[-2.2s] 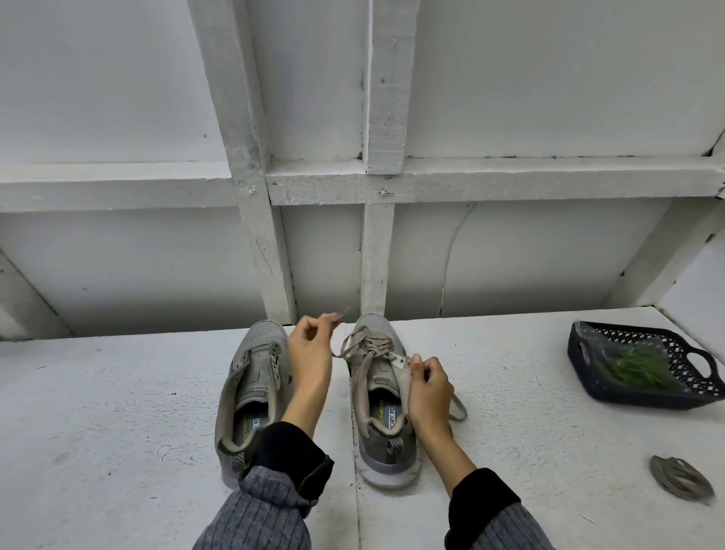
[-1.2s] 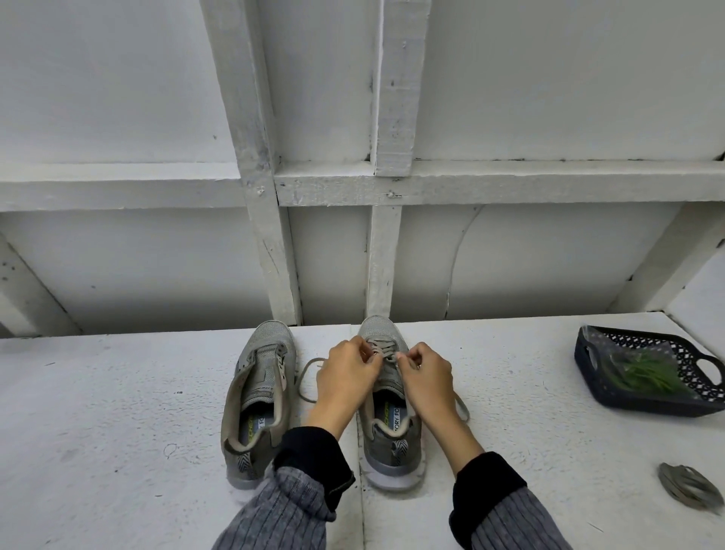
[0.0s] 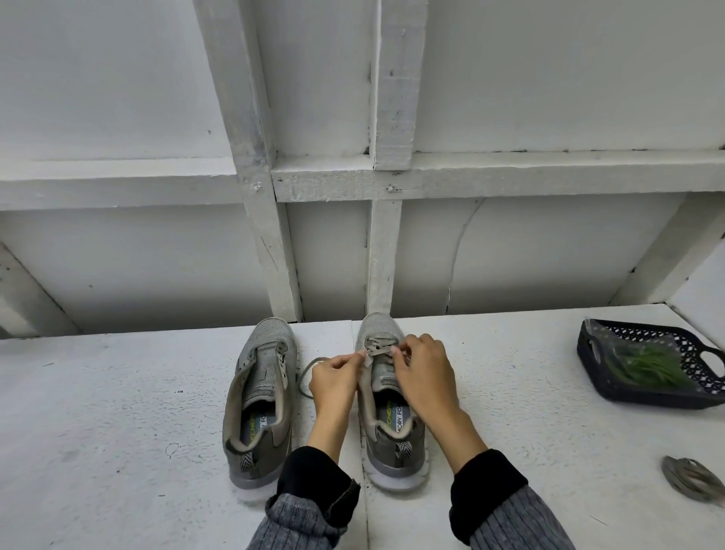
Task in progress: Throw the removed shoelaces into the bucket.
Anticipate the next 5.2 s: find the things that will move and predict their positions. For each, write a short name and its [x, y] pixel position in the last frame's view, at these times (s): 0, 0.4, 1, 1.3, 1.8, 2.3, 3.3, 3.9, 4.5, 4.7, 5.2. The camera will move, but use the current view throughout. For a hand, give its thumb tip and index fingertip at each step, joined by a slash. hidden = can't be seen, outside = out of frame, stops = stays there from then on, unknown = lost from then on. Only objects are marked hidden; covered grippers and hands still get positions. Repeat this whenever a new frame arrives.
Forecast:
grey shoelace: [383, 348] [377, 351] [388, 351] [382, 349] [375, 351] [400, 343] [369, 353] [394, 357] [373, 350] stops
left hand: [364, 355]/[366, 361] [361, 360]/[361, 366] [358, 358]/[360, 366] [360, 358]/[362, 366] [360, 358]/[362, 366] [359, 359]/[362, 366] [349, 353]/[352, 360] [346, 356]/[352, 363] [347, 355]/[353, 365] [347, 350]/[352, 361] [347, 354]/[347, 367]
right hand: [396, 342]/[400, 346] [375, 354]/[371, 351] [422, 367]/[419, 365] [398, 336]/[389, 324] [371, 355]/[373, 352] [443, 294]/[440, 293] [369, 353]/[366, 341] [428, 299]/[423, 300] [413, 353]/[411, 344] [384, 346]/[391, 351] [408, 347]/[408, 365]

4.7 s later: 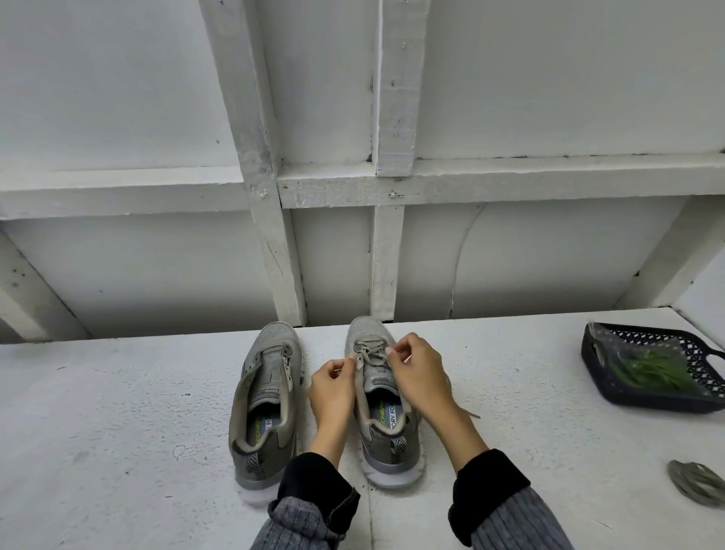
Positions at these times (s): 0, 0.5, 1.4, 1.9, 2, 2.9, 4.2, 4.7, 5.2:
grey shoelace: [374, 352] [374, 352] [390, 354] [370, 348] [371, 347] [379, 347] [386, 353] [371, 344] [369, 350]
left hand: [351, 353]/[356, 365] [351, 358]/[351, 370] [385, 353]/[386, 346] [327, 341]/[337, 340] [328, 343]/[334, 339] [368, 331]/[376, 341] [388, 345]/[386, 344] [343, 314]/[353, 323] [352, 355]/[346, 357]
right hand: [388, 349]/[394, 354] [412, 351]/[411, 368] [417, 352]/[415, 370] stops

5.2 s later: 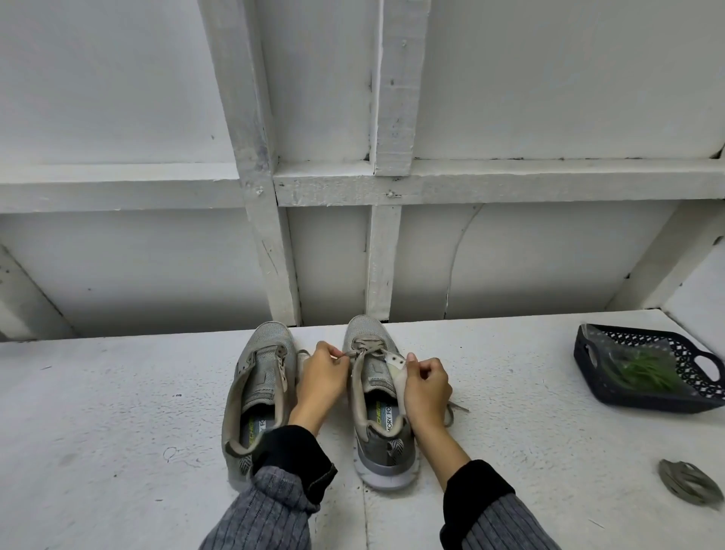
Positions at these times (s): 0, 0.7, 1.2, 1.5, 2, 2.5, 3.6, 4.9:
grey shoelace: [365, 350] [371, 349] [370, 350] [370, 349] [357, 352] [380, 348] [367, 346] [360, 349]
left hand: [347, 355]/[341, 358] [357, 347]/[356, 347] [340, 354]/[341, 359] [350, 349]/[350, 363] stops
right hand: [412, 354]/[411, 372] [382, 346]/[390, 350] [405, 348]/[412, 354] [388, 345]/[393, 352] [365, 353]/[359, 348] [412, 345]/[407, 346] [377, 335]/[372, 339] [374, 354]/[360, 340]

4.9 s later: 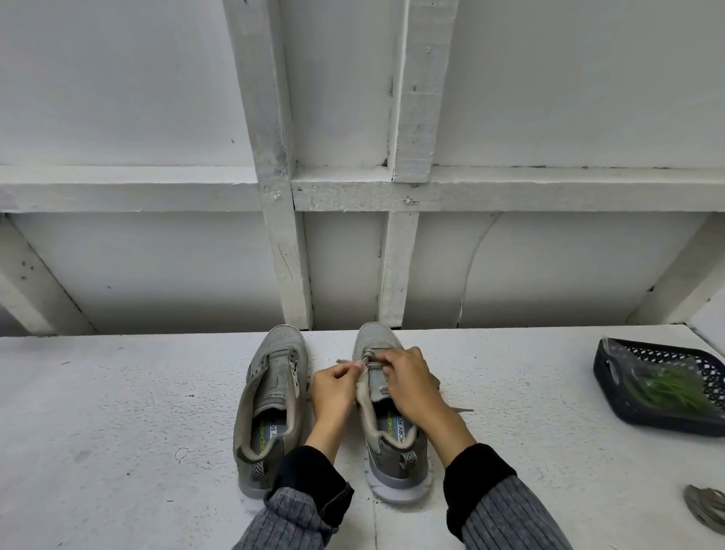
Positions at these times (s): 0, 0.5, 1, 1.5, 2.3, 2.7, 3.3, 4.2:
grey shoelace: [375, 358] [393, 355] [411, 371] [395, 361] stops
left hand: [359, 364]/[362, 365] [359, 361]/[360, 364] [357, 362]/[358, 365] [358, 362]/[359, 366] [367, 358]/[368, 366] [363, 356]/[362, 364] [388, 354]/[394, 349] [387, 349]/[389, 345]
right hand: [387, 362]/[373, 347] [416, 323]/[407, 327] [439, 337]/[442, 341] [427, 358]/[437, 357] [399, 347]/[404, 354] [411, 362]/[412, 374] [418, 357]/[416, 377] [419, 357]/[419, 377]

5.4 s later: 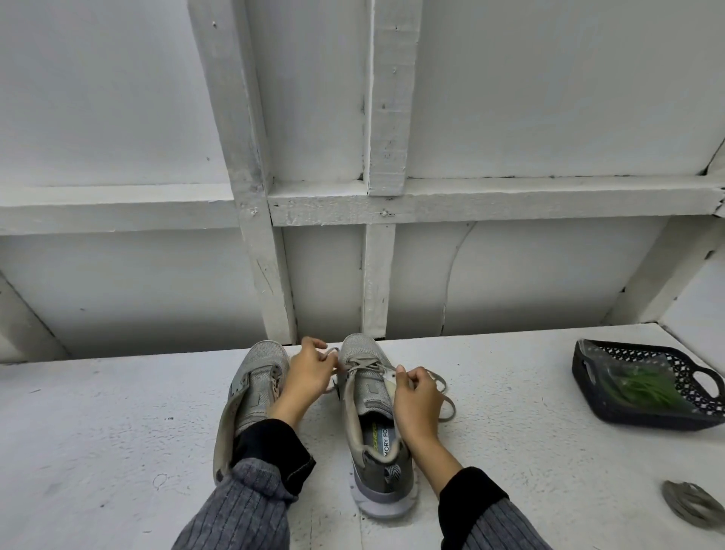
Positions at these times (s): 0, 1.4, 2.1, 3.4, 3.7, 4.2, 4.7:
grey shoelace: [362, 364] [360, 365] [369, 365] [355, 366] [355, 368] [379, 363] [357, 366]
left hand: [335, 349]/[329, 349] [335, 360]/[324, 361] [355, 365]/[352, 367] [344, 376]/[347, 376] stops
right hand: [402, 367]/[402, 387] [401, 367]/[402, 388] [380, 363]/[384, 364] [363, 369]/[353, 369] [359, 365]/[356, 367] [403, 369]/[398, 364] [364, 365]/[359, 359]

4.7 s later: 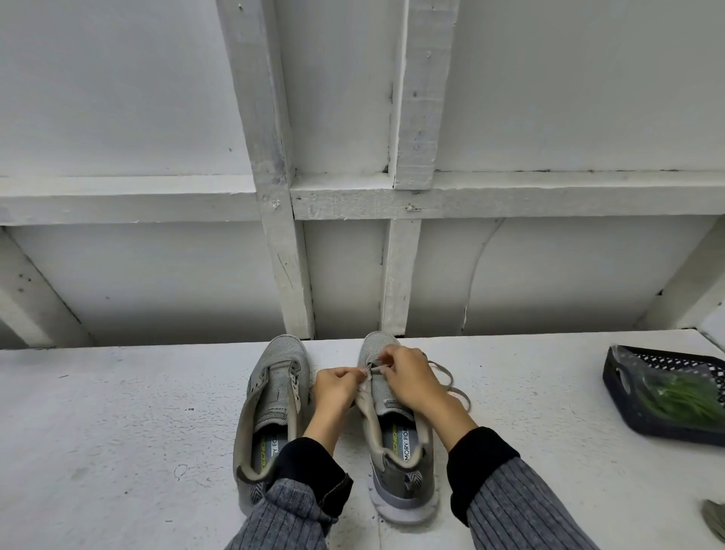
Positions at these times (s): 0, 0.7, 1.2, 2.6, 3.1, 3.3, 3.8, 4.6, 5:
grey shoelace: [377, 365] [416, 358] [420, 374] [416, 370] [407, 370] [406, 370] [382, 366] [419, 375] [402, 368]
right hand: [384, 363]/[379, 357] [462, 319]/[458, 318] [451, 385]/[451, 380] [437, 310]/[433, 325] [428, 377]/[438, 371] [434, 363]/[444, 345] [388, 362]/[387, 358] [443, 359]/[438, 363] [432, 361]/[435, 347]

